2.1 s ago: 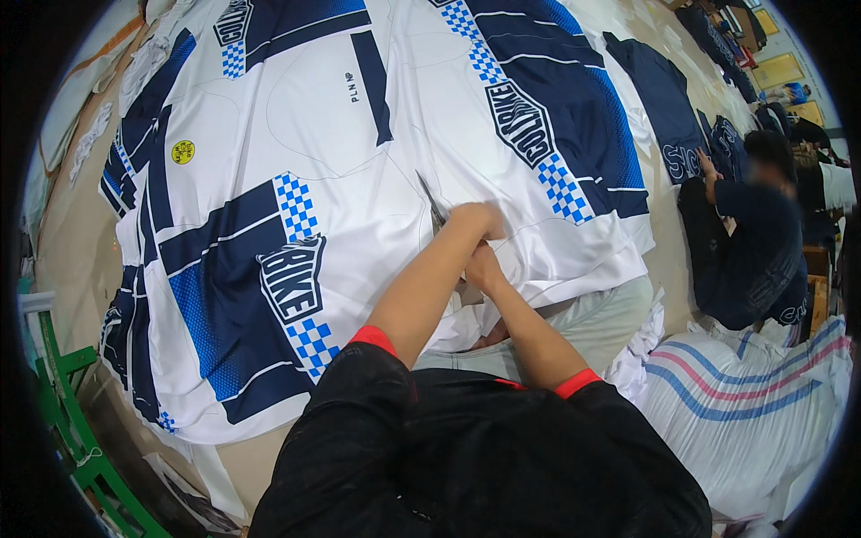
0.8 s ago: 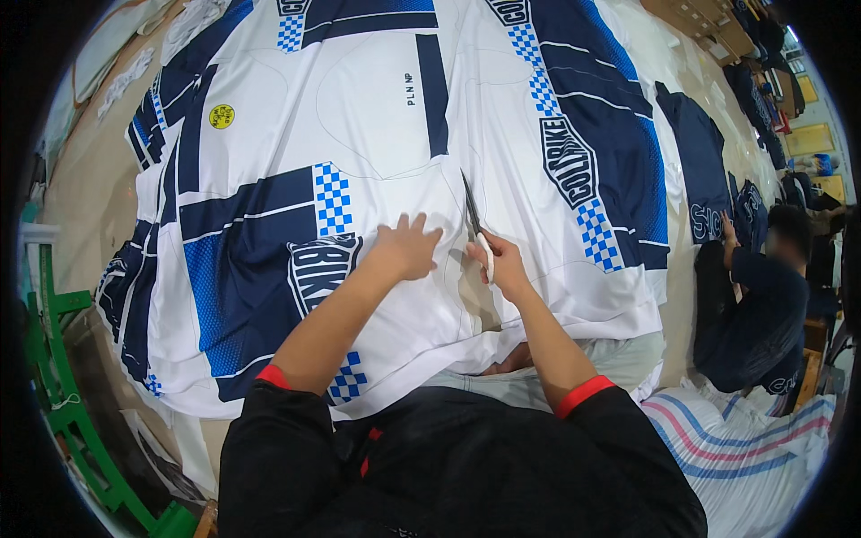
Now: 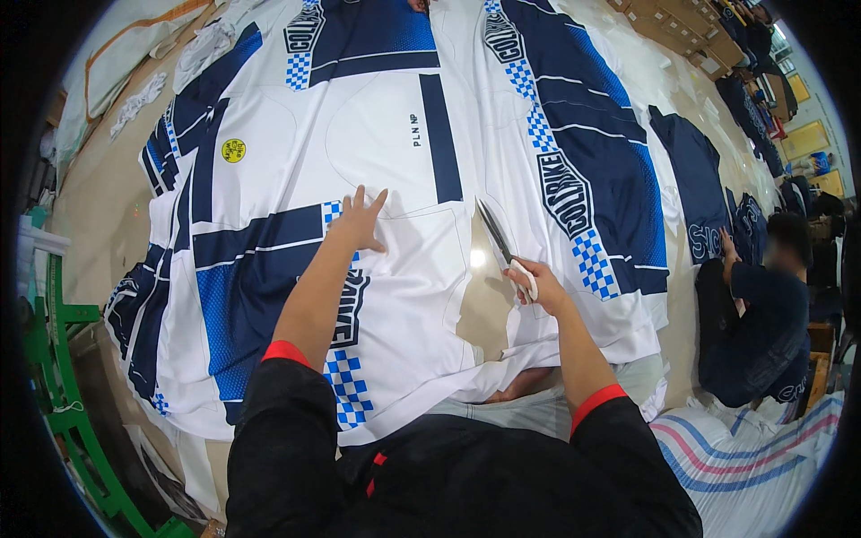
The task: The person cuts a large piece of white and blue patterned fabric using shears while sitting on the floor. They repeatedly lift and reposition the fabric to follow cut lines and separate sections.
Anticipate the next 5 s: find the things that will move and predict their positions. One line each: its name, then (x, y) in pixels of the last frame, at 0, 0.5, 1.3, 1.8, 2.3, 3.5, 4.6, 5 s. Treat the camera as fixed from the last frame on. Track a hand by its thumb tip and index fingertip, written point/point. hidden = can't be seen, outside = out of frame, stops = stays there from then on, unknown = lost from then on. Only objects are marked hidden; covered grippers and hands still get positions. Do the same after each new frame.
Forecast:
white-handled fabric shears: (507, 254) (494, 261) (474, 249) (472, 243) (471, 216) (464, 172) (457, 138) (456, 133)
large white and blue patterned fabric sheet: (330, 215) (336, 214) (332, 215) (324, 216) (309, 215) (298, 205) (296, 188) (299, 181)
left hand: (381, 254)/(382, 192) (439, 276)/(433, 229) (452, 290)/(453, 265) (443, 285)/(442, 272) (448, 288)/(442, 271) (449, 288)/(447, 275) (456, 293)/(447, 278) (455, 293)/(443, 278)
right hand: (507, 273)/(506, 262) (495, 281)/(495, 266) (468, 262)/(471, 257) (462, 256)/(469, 250) (462, 224)/(469, 226) (455, 175)/(463, 191) (451, 136)/(457, 156) (446, 132)/(456, 143)

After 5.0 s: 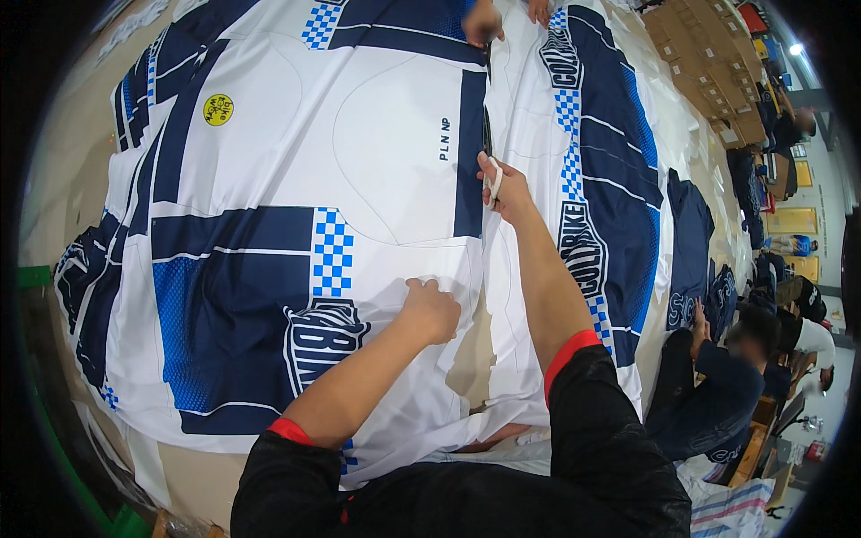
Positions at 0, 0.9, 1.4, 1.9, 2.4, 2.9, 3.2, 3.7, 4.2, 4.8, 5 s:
white-handled fabric shears: (488, 155) (492, 138) (491, 134) (491, 125) (499, 133) (596, 291) (592, 325) (580, 384) (533, 420) hidden hidden
large white and blue patterned fabric sheet: (316, 218) (319, 209) (318, 208) (318, 201) (314, 203) (297, 246) (297, 246) (257, 229) (246, 276) (307, 188) (335, 174)
white and blue patterned fabric section: (581, 226) (581, 226) (581, 226) (581, 226) (581, 226) (592, 245) (657, 230) (676, 335) stops
left hand: (450, 336)/(438, 314) (452, 339)/(439, 317) (454, 340)/(439, 316) (453, 341)/(440, 318) (452, 339)/(442, 319) (445, 341)/(448, 308) (345, 394)/(336, 348) (279, 429)/(304, 424) (302, 355)/(328, 334) (615, 454)/(606, 416) (575, 441)/(563, 419)
right hand: (480, 152)/(482, 163) (484, 133)/(484, 149) (477, 134)/(481, 143) (477, 120)/(479, 136) (477, 148)/(495, 150) (597, 326)/(612, 312) (721, 325)/(732, 315) (562, 392)/(580, 372) (535, 468)/(539, 417) (535, 479)/(531, 448) (643, 416)/(610, 385)

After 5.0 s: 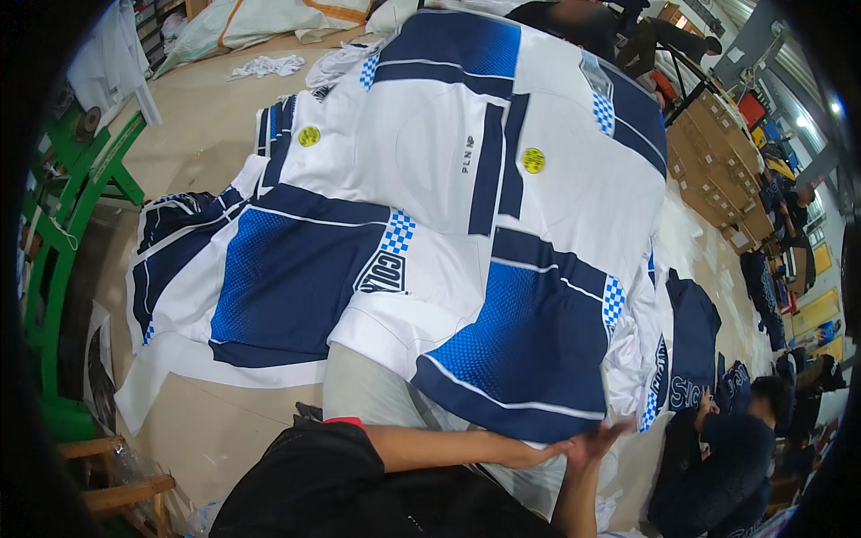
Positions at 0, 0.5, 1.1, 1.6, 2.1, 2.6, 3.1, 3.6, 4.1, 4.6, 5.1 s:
large white and blue patterned fabric sheet: (424, 208) (437, 187) (470, 267) (485, 290) (464, 235) (446, 237) (457, 229) (467, 229) (472, 234) (478, 243) (472, 248)
left hand: (563, 445)/(555, 438) (296, 215)/(306, 209) (121, 299)/(140, 295) (118, 203)/(131, 206) (217, 140)/(223, 142) (314, 224)/(312, 219) (310, 304)/(321, 296) (307, 305)/(312, 302) (315, 318)/(317, 311) (311, 311)/(319, 301) (319, 299)/(326, 281)
right hand: (625, 415)/(592, 387) (766, 326)/(757, 309) (681, 450)/(673, 445) (733, 404)/(729, 397) (681, 278)/(684, 281) (602, 290)/(613, 276) (600, 354)/(603, 348) (602, 359)/(606, 354) (582, 364)/(582, 367) (581, 364)/(581, 367) (519, 494)/(520, 490)

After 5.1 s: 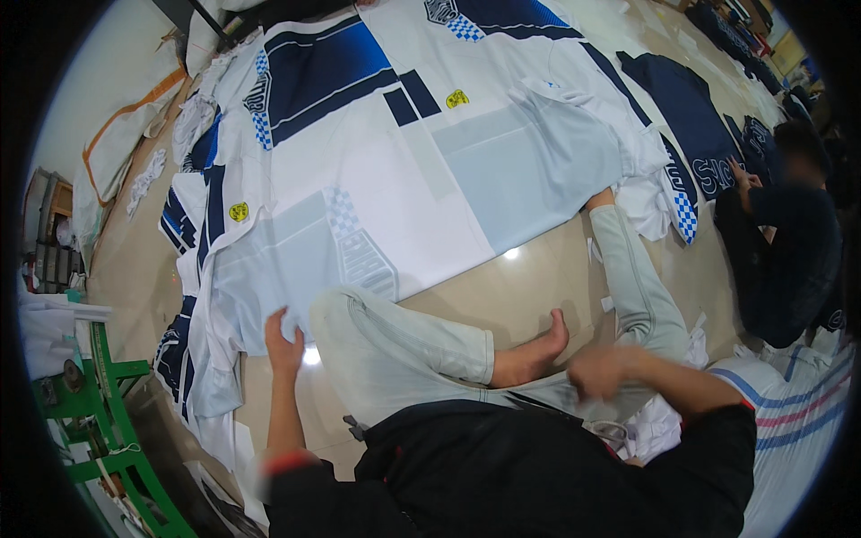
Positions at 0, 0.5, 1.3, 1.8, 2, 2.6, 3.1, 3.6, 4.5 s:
white-handled fabric shears: (572, 418) (575, 422) (523, 291) (520, 286) (522, 287) (515, 274) (511, 268) (503, 250) (489, 228)
left hand: (294, 326)/(287, 308) (459, 321)/(461, 296) (479, 303)/(473, 256) (487, 305)/(480, 257) (490, 304)/(482, 257) (490, 305)/(482, 263) stops
right hand: (584, 388)/(586, 380) (590, 456)/(587, 435) (528, 305)/(525, 293) (520, 307)/(524, 289) (520, 309)/(525, 289) (514, 294)/(518, 278) (507, 290)/(515, 273) (503, 265)/(506, 255) (485, 243)/(494, 234)

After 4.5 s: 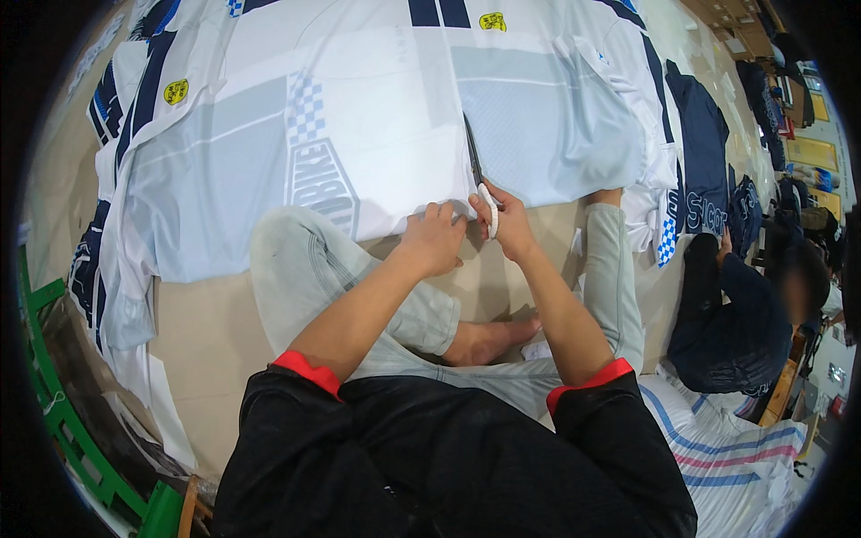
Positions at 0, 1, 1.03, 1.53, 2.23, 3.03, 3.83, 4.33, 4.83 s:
white-handled fabric shears: (478, 176) (473, 127) (472, 127) (466, 95) (460, 72) (455, 59) (457, 45) (537, 134) (762, 243)
large white and blue patterned fabric sheet: (343, 87) (343, 87) (343, 87) (343, 87) (343, 87) (343, 87) (343, 87) (343, 87) (256, 83)
white and blue patterned fabric section: hidden hidden hidden hidden hidden hidden hidden (582, 81) (669, 95)
left hand: (456, 265)/(459, 219) (457, 275)/(459, 226) (458, 275)/(459, 225) (460, 272)/(458, 223) (463, 273)/(460, 226) (466, 275)/(461, 228) (467, 278)/(477, 225) (454, 252)/(457, 201) (429, 211)/(430, 204)
right hand: (471, 195)/(477, 183) (468, 136)/(468, 138) (466, 137)/(467, 138) (462, 102)/(463, 112) (453, 76)/(454, 88) (445, 63)/(449, 72) (444, 52)/(455, 60) (533, 157)/(553, 143) (735, 210)/(750, 230)

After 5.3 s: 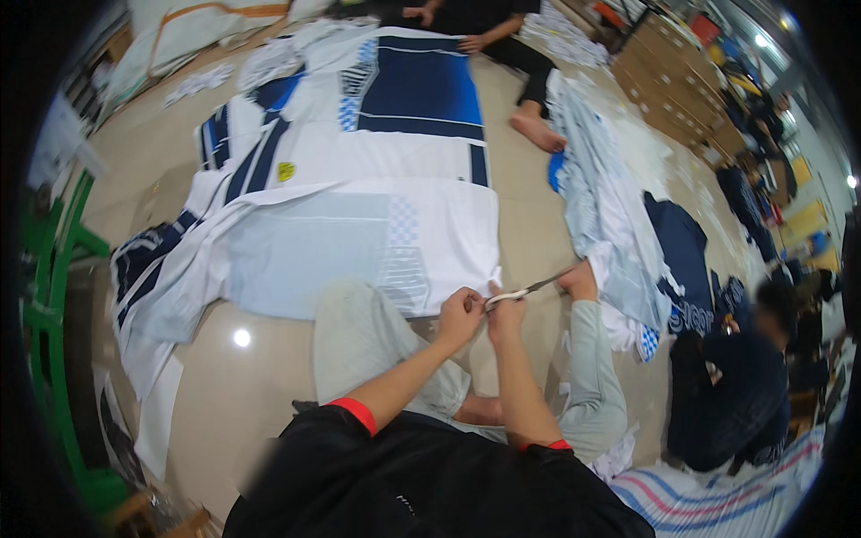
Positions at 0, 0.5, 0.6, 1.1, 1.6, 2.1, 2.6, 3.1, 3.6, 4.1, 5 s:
white-handled fabric shears: (525, 291) (728, 270) (738, 282) (676, 301) (515, 200) (562, 256) (694, 441) (722, 404) (683, 190) (602, 152) (585, 293)
large white and blue patterned fabric sheet: (336, 195) (387, 165) (398, 170) (426, 187) (413, 199) (408, 208) (438, 236) (430, 240) (419, 194) (410, 191) (408, 183)
left hand: (486, 300)/(474, 298) (277, 217)/(293, 208) (260, 232)/(272, 224) (351, 270)/(335, 257) (400, 260)/(404, 245) (395, 371)/(412, 331) (180, 336)/(174, 311) (131, 334)/(119, 318) (241, 145)/(237, 149) (297, 140)/(290, 143) (295, 271)/(289, 278)
right hand: (496, 281)/(506, 287) (701, 249)/(703, 257) (715, 265)/(717, 274) (669, 298)/(682, 305) (507, 231)/(520, 208) (577, 271)/(580, 256) (683, 415)/(697, 432) (712, 384)/(716, 383) (654, 198)/(671, 200) (591, 161)/(602, 166) (557, 288)/(582, 299)

